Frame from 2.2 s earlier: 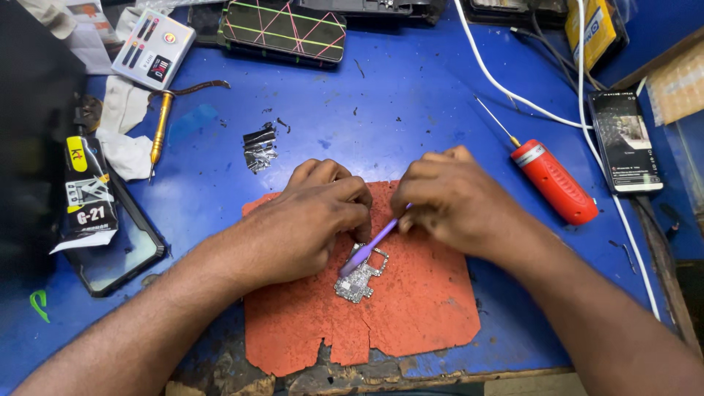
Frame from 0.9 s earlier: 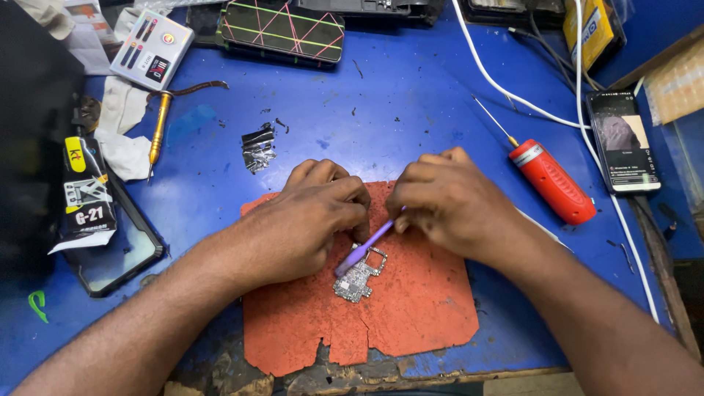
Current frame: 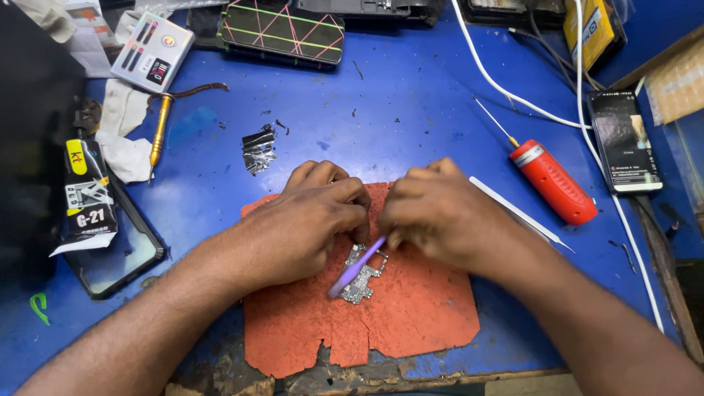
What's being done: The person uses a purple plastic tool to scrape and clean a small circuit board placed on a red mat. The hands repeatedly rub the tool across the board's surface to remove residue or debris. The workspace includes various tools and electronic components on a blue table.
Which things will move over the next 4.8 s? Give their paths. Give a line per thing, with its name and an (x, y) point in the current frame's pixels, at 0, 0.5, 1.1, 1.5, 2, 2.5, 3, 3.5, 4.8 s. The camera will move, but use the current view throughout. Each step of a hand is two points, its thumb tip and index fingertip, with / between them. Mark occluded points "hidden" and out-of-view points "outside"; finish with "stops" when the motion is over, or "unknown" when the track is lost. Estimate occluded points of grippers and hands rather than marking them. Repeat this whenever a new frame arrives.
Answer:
purple plastic toothbrush: (361, 263) (372, 241) (374, 246) (377, 240) (361, 267) (379, 243) (371, 254) (379, 254) (370, 275)
right hand: (395, 241)/(388, 231) (396, 225)/(397, 219) (398, 234)/(397, 225) (401, 222)/(399, 219) (401, 238)/(391, 228) (403, 226)/(402, 221) (406, 230)/(401, 225) (401, 238)/(401, 232) (406, 246)/(400, 242)

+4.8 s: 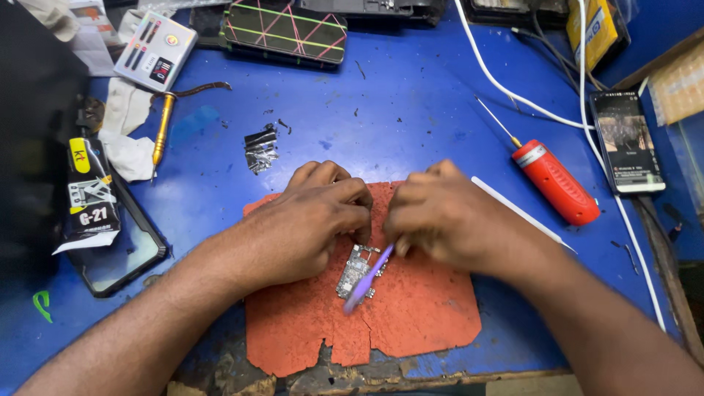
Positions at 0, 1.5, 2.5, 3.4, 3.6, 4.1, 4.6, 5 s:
purple plastic toothbrush: (371, 275) (360, 261) (364, 251) (370, 255) (360, 270) (375, 255) (366, 266) (366, 278)
right hand: (406, 246)/(400, 242) (406, 225)/(392, 224) (406, 229)/(399, 225) (406, 232)/(399, 228) (399, 239)/(387, 232) (398, 239)/(397, 232) (413, 233)/(392, 228) (403, 244)/(394, 237)

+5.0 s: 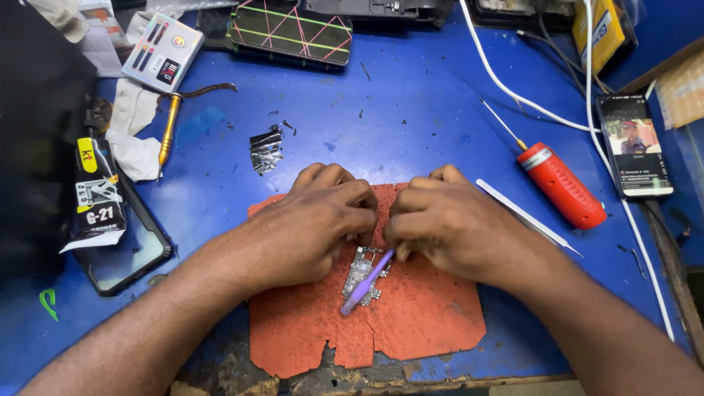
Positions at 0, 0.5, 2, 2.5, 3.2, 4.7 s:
purple plastic toothbrush: (370, 279) (386, 254) (385, 259) (382, 259) (375, 277) (383, 241)
right hand: (407, 246)/(398, 238) (408, 235)/(406, 230) (411, 238)/(415, 229) (414, 230)/(416, 225) (415, 236)/(416, 229) (413, 215)/(411, 212)

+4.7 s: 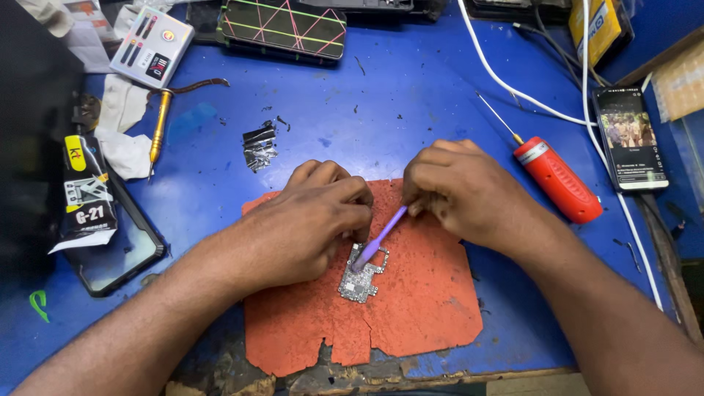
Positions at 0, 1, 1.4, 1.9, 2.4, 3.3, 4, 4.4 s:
purple plastic toothbrush: (381, 238) (376, 237) (366, 252) (374, 233) (362, 259) (374, 252) (374, 267) (373, 274)
right hand: (411, 211)/(409, 208) (405, 212)/(408, 209) (416, 211)/(414, 216) (414, 207)/(414, 209) (417, 215)/(411, 218) (422, 216)/(416, 221) (422, 224)/(421, 226) (416, 232)/(417, 231)

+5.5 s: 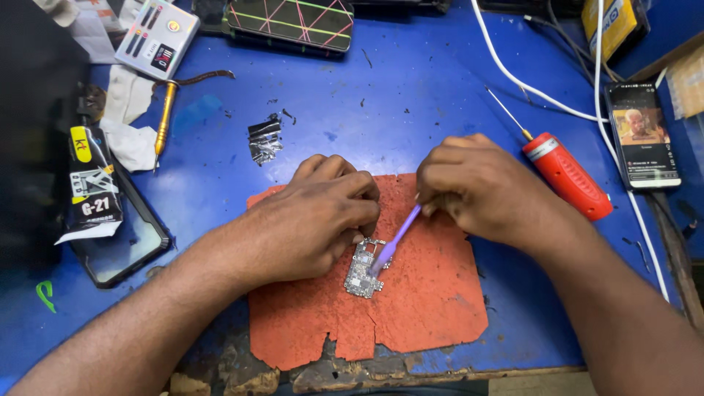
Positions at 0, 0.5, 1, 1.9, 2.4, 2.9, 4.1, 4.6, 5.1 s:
purple plastic toothbrush: (396, 240) (364, 270) (384, 229) (370, 255) (384, 239) (379, 264) (378, 266) (393, 241) (374, 269)
left hand: (349, 241)/(361, 234) (340, 240)/(367, 229) (339, 239)/(365, 232) (341, 241)/(367, 232) (342, 241)/(363, 231) (337, 241)/(362, 232) (377, 388)/(403, 389) (376, 385)/(386, 393) (342, 208)/(356, 194)
right hand: (428, 213)/(426, 209) (416, 221)/(408, 224) (419, 204)/(419, 205) (426, 221)/(413, 225) (420, 211)/(419, 211) (430, 223)/(418, 227) (421, 222)/(424, 224) (433, 211)/(430, 211) (424, 223)/(420, 227)

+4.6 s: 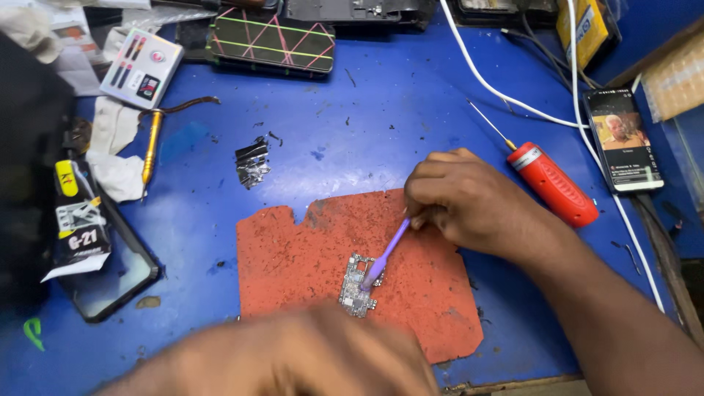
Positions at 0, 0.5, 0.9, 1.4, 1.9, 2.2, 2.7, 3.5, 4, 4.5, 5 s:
purple plastic toothbrush: (386, 254) (368, 284) (376, 274) (376, 249) (360, 278) (358, 282) (373, 248) (365, 256) (371, 249) (365, 277) (372, 258)
left hand: outside (333, 225)/(346, 210) (334, 235)/(348, 223) (340, 239)/(352, 227) (335, 231)/(346, 223) (336, 222)/(345, 214) (331, 217)/(341, 209) (331, 210)/(336, 204) (331, 214)/(338, 206) stops
right hand: (425, 223)/(421, 223) (416, 235)/(412, 241) (420, 233)/(410, 237) (413, 221)/(405, 221) (408, 237)/(406, 236) (405, 235)/(404, 240) (409, 217)/(402, 222) (412, 219)/(410, 225) (412, 214)/(405, 224) (417, 236)/(403, 245) (424, 217)/(411, 225)

